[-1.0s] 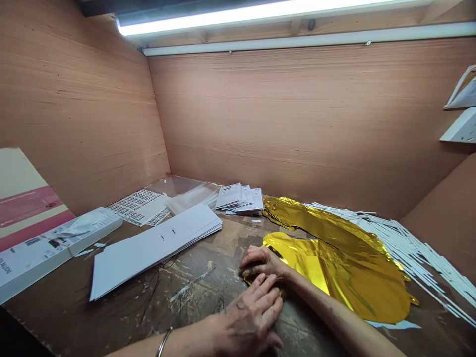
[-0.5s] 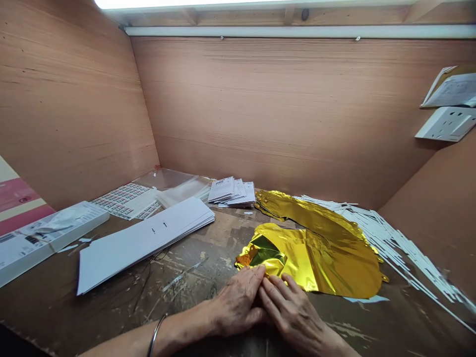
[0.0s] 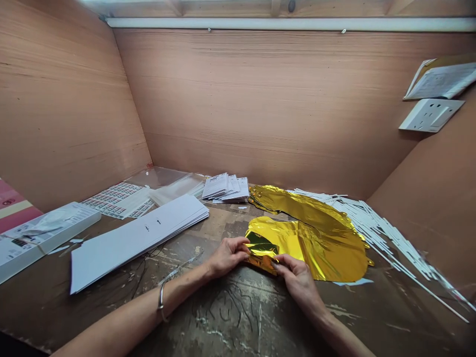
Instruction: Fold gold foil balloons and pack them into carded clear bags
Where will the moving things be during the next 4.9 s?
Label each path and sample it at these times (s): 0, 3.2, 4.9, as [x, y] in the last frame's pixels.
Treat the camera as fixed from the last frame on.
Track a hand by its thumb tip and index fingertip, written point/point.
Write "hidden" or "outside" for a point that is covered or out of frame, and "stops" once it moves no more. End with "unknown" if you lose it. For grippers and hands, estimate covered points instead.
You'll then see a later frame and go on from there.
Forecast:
white printed packaging card: [141, 236] [154, 222] [238, 278]
left hand: [247, 258]/[253, 248] [152, 238]/[157, 237] [234, 325]/[240, 264]
right hand: [274, 263]/[271, 265] [263, 246]/[261, 244] [260, 247]/[258, 247]

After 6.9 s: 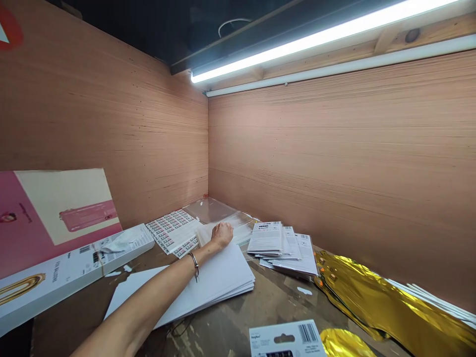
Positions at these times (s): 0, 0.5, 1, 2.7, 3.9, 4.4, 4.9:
clear plastic bag: [223, 228] [223, 229] [266, 353] [294, 351] outside outside outside
left hand: [231, 228]/[229, 231] [233, 228]/[229, 231] [274, 309]/[270, 302] outside outside outside outside

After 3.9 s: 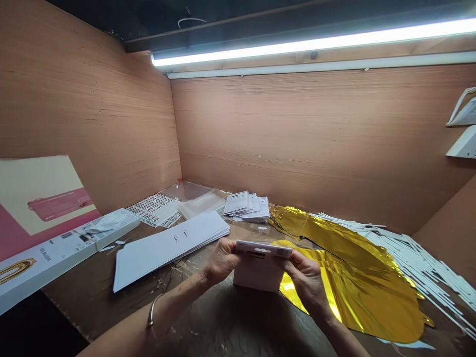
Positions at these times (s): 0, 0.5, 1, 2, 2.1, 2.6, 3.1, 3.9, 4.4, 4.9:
white printed packaging card: [260, 264] [261, 261] [259, 254] [254, 256] [255, 255] [254, 251] [255, 253] [260, 249] [258, 251] [260, 259]
clear plastic bag: [260, 268] [261, 263] [259, 257] [254, 260] [255, 259] [255, 254] [255, 256] [260, 251] [258, 254] [260, 261]
thin white straw: hidden hidden hidden hidden hidden hidden [416, 273] [317, 277] [291, 264] [287, 271]
left hand: [254, 261]/[260, 254] [254, 277]/[258, 268] [254, 278]/[258, 256] [253, 265]/[243, 258] [263, 283]/[260, 263] [261, 278]/[260, 264] [253, 275]/[262, 266] [264, 268]/[265, 268] [264, 270]/[267, 270] [273, 283]/[274, 281]
right hand: [277, 261]/[272, 253] [272, 274]/[268, 277] [270, 272]/[269, 278] [269, 269]/[270, 259] [269, 267]/[271, 260] [441, 283]/[452, 285] [418, 267]/[426, 273] [324, 279]/[325, 293] [299, 265]/[303, 279] [289, 248]/[285, 254]

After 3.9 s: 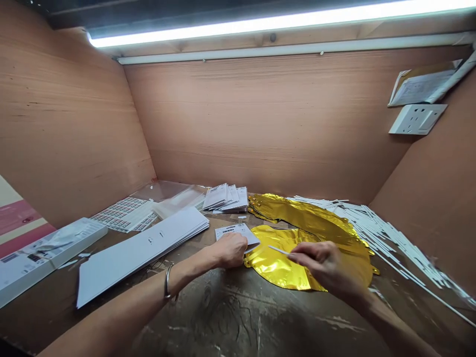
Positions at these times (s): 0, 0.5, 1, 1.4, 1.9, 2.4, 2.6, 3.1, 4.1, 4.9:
white printed packaging card: [237, 237] [234, 240] [236, 246] [232, 247] [232, 249] [231, 247] [230, 246] [232, 246] [231, 255] hidden
clear plastic bag: [237, 239] [234, 242] [236, 249] [233, 249] [233, 251] [231, 249] [231, 248] [233, 248] [232, 262] [230, 265]
thin white straw: [284, 253] [263, 246] [262, 253] hidden hidden hidden hidden hidden hidden hidden
left hand: [241, 254]/[243, 254] [241, 256]/[244, 255] [249, 266]/[251, 264] [243, 269]/[247, 267] [238, 276]/[245, 268] [243, 267]/[247, 264] [245, 268]/[248, 264] [244, 267]/[247, 263] [241, 261]/[238, 242] unknown
right hand: [289, 254]/[291, 266] [270, 246]/[274, 257] [263, 231]/[261, 238] [260, 254]/[265, 257] [267, 261]/[263, 265] [265, 259]/[264, 263] [265, 258]/[264, 262] [279, 263]/[276, 266] [263, 283]/[263, 290] [255, 294]/[250, 294]

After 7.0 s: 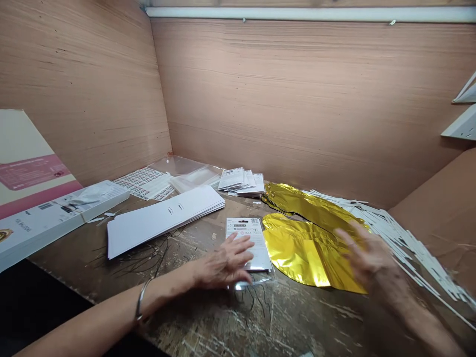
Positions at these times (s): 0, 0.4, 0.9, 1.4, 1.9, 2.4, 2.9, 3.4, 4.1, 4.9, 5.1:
white printed packaging card: [248, 244] [247, 245] [245, 243] [243, 196] [233, 176] stops
clear plastic bag: [248, 250] [247, 246] [245, 244] [243, 197] [233, 176] stops
gold foil balloon: [331, 248] [331, 248] [331, 248] [331, 248] [331, 248] [331, 248] [351, 241] [362, 239] [380, 235] [364, 206] [271, 160]
left hand: [251, 280]/[256, 257] [243, 279]/[247, 279] [238, 260]/[239, 269] [230, 208]/[229, 204] [230, 180]/[231, 183] [276, 187]/[275, 186] [355, 251]/[354, 239] [346, 239]/[347, 247] [362, 239]/[351, 222] [307, 161]/[304, 163] [246, 112]/[244, 114]

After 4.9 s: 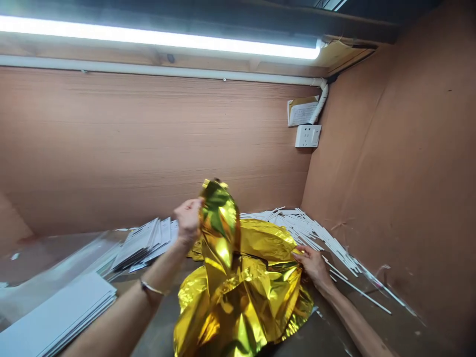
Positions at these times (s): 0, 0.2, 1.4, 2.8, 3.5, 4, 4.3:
gold foil balloon: [227, 263] [147, 221] hidden outside outside outside outside
left hand: [202, 202]/[203, 204] [98, 172]/[102, 172] [127, 346]/[108, 295] [121, 321]/[138, 309] outside outside outside

